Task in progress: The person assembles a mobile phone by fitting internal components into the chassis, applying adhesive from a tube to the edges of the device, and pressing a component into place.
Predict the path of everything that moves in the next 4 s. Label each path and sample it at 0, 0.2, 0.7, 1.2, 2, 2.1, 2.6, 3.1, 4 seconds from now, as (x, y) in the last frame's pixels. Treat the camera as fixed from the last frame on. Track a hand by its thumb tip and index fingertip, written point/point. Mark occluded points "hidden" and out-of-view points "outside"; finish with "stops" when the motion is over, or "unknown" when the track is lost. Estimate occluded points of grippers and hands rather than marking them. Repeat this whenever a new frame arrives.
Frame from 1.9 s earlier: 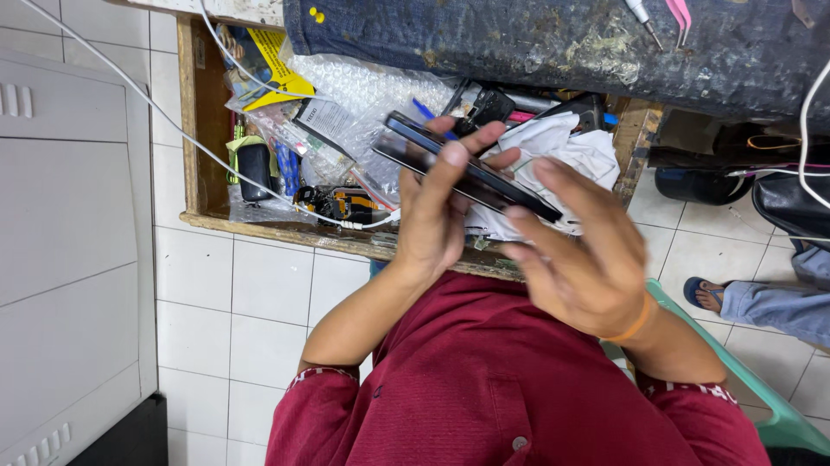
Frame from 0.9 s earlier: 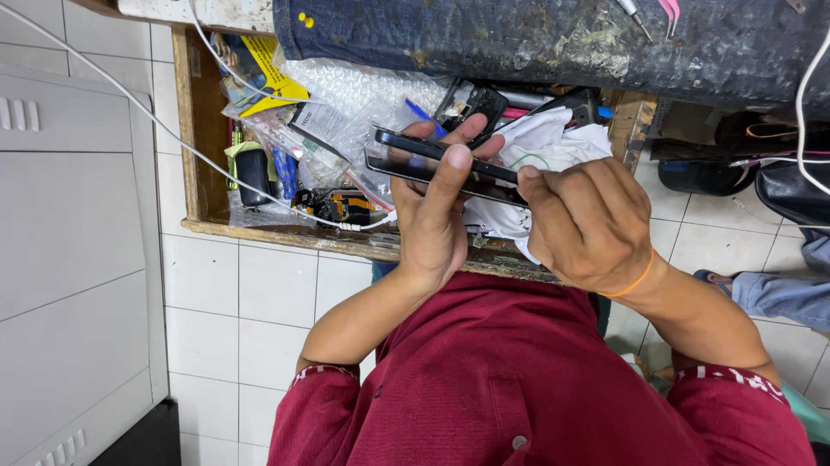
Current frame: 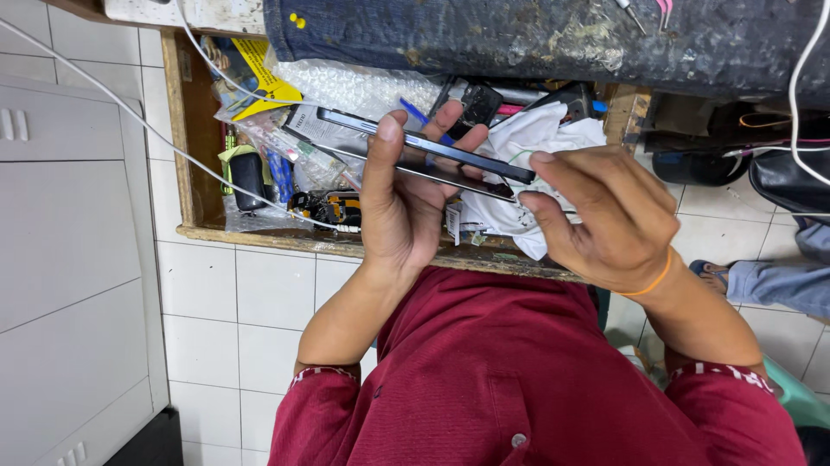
black smartphone with loose screen and exposed battery: (425, 151) (438, 157) (439, 152) (428, 165) (417, 170) (420, 172) (425, 167) (440, 164) (450, 163)
left hand: (386, 132)/(414, 117) (402, 137)/(422, 127) (368, 114)/(439, 130) (370, 152)/(440, 97) (398, 233)/(408, 90) (404, 231)/(413, 90) (405, 203)/(428, 83) (406, 154)/(458, 89) (469, 213)/(462, 82)
right hand: (531, 191)/(546, 167) (543, 176)/(544, 168) (529, 180)/(536, 163) (531, 240)/(567, 163) (485, 270)/(501, 211) (487, 258)/(498, 211) (493, 267)/(501, 202) (507, 262)/(508, 206) (492, 255)/(494, 194)

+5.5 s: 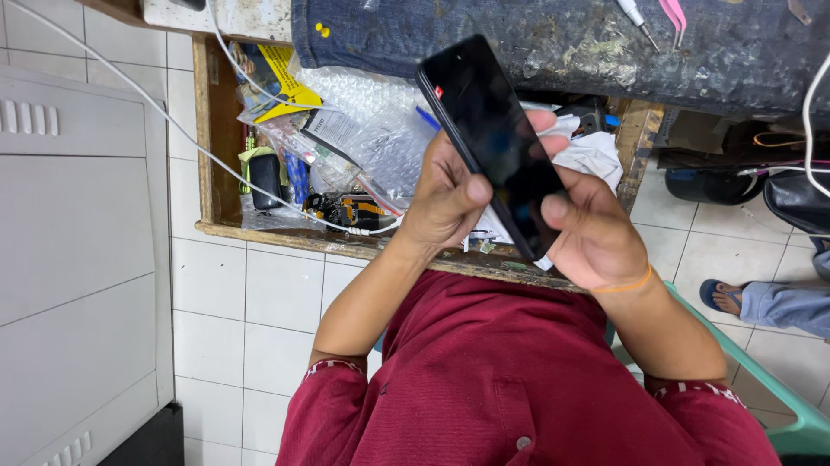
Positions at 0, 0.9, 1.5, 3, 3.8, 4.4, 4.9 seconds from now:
black smartphone with loose screen and exposed battery: (495, 145) (509, 172) (519, 189) (530, 209) (525, 212) (501, 269) (499, 280)
left hand: (481, 188)/(517, 114) (506, 207)/(413, 94) (494, 183)/(433, 155) (502, 262)/(525, 229) (510, 220)/(499, 190) (442, 230)/(540, 253) (445, 249)/(530, 263)
right hand: (551, 205)/(514, 172) (551, 181)/(565, 167) (561, 212)/(584, 180) (551, 234)/(558, 222) (546, 221)/(563, 183) (542, 248)/(531, 205) (534, 267)/(528, 223)

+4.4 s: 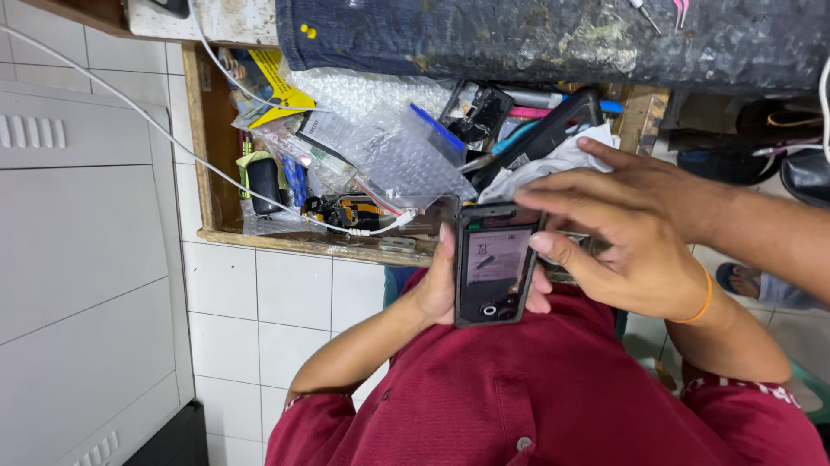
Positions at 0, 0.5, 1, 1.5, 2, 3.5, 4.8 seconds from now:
black smartphone with loose screen and exposed battery: (497, 264) (496, 274) (495, 277) (509, 255) (520, 250) (512, 273) (506, 305)
left hand: (435, 226)/(538, 244) (440, 244)/(529, 254) (441, 251)/(530, 252) (492, 279)/(520, 220) (516, 308)/(521, 208) (469, 336)/(536, 239) (456, 368)/(504, 254)
right hand: (536, 241)/(523, 197) (530, 260)/(521, 216) (524, 263)/(519, 219) (494, 303)/(505, 196) (513, 278)/(513, 166) (558, 238)/(563, 205) (589, 270)/(572, 268)

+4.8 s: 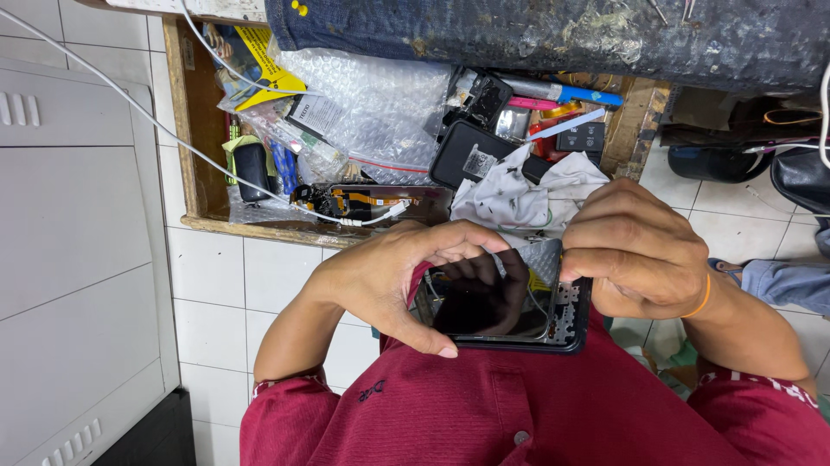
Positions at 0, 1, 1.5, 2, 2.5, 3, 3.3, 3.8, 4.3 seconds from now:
black smartphone with loose screen and exposed battery: (499, 295) (497, 243) (503, 234) (504, 231) (504, 227) (509, 219) (488, 193) (501, 208) (510, 232)
left hand: (448, 357)/(498, 244) (433, 293)/(531, 207) (444, 277)/(529, 184) (446, 283)/(523, 175) (445, 279)/(519, 163) (451, 276)/(520, 153) (412, 233)/(529, 190) (426, 249)/(531, 195) (450, 278)/(525, 163)
right hand: (582, 262)/(565, 259) (556, 221)/(560, 167) (560, 204)/(567, 168) (547, 223)/(558, 149) (546, 214)/(574, 137) (540, 215)/(582, 135) (581, 179)/(575, 106) (579, 185)/(581, 111) (562, 196)/(567, 163)

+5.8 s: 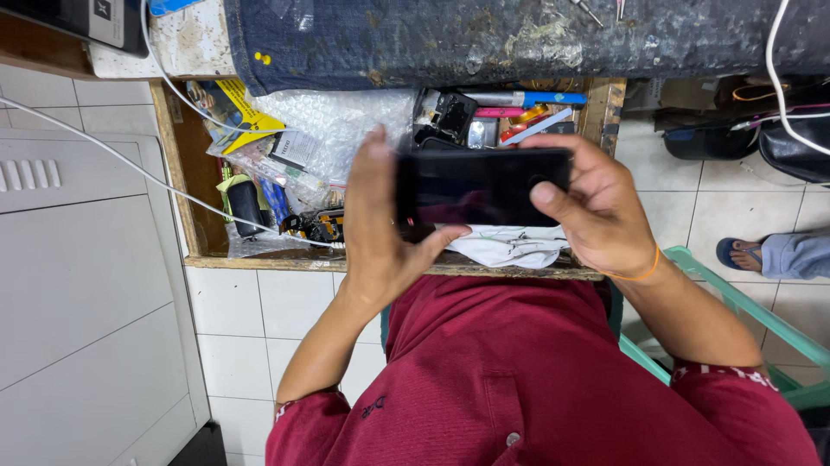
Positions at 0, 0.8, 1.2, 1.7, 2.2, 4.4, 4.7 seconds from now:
black smartphone with loose screen and exposed battery: (482, 189) (456, 194) (473, 197) (467, 184) (398, 157) (360, 173) (373, 172)
left hand: (469, 239)/(398, 145) (439, 193)/(434, 182) (452, 197)/(448, 176) (493, 203)/(446, 174) (360, 171)/(421, 122) (313, 187)/(408, 147) (330, 178)/(428, 147)
right hand: (534, 192)/(524, 147) (486, 243)/(484, 220) (487, 241)/(487, 218) (470, 221)/(481, 189) outside outside outside

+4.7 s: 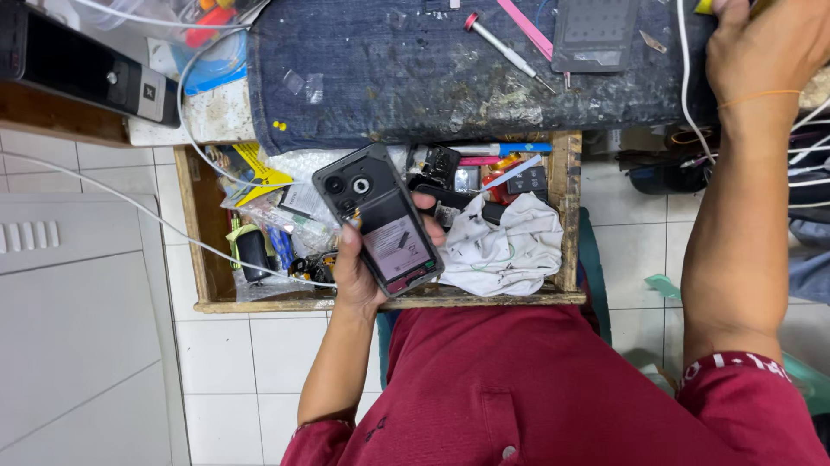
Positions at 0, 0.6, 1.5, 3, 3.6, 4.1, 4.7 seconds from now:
black smartphone with loose screen and exposed battery: (379, 221) (383, 139) (390, 139) (394, 142) stops
yellow adhesive tube with white nozzle: (707, 6) (635, 34) (514, 80) (450, 74) (584, 92) (547, 111) (540, 145)
left hand: (342, 228)/(426, 198) (396, 143)/(407, 106) (405, 147)/(407, 99) (414, 147)/(411, 101) stops
right hand: (743, 17)/(747, 13) (710, 16)/outside (498, 85)/(517, 76) (453, 72)/(452, 59) (651, 25)/(601, 74) (605, 36)/(575, 81) (638, 86)/(587, 119)

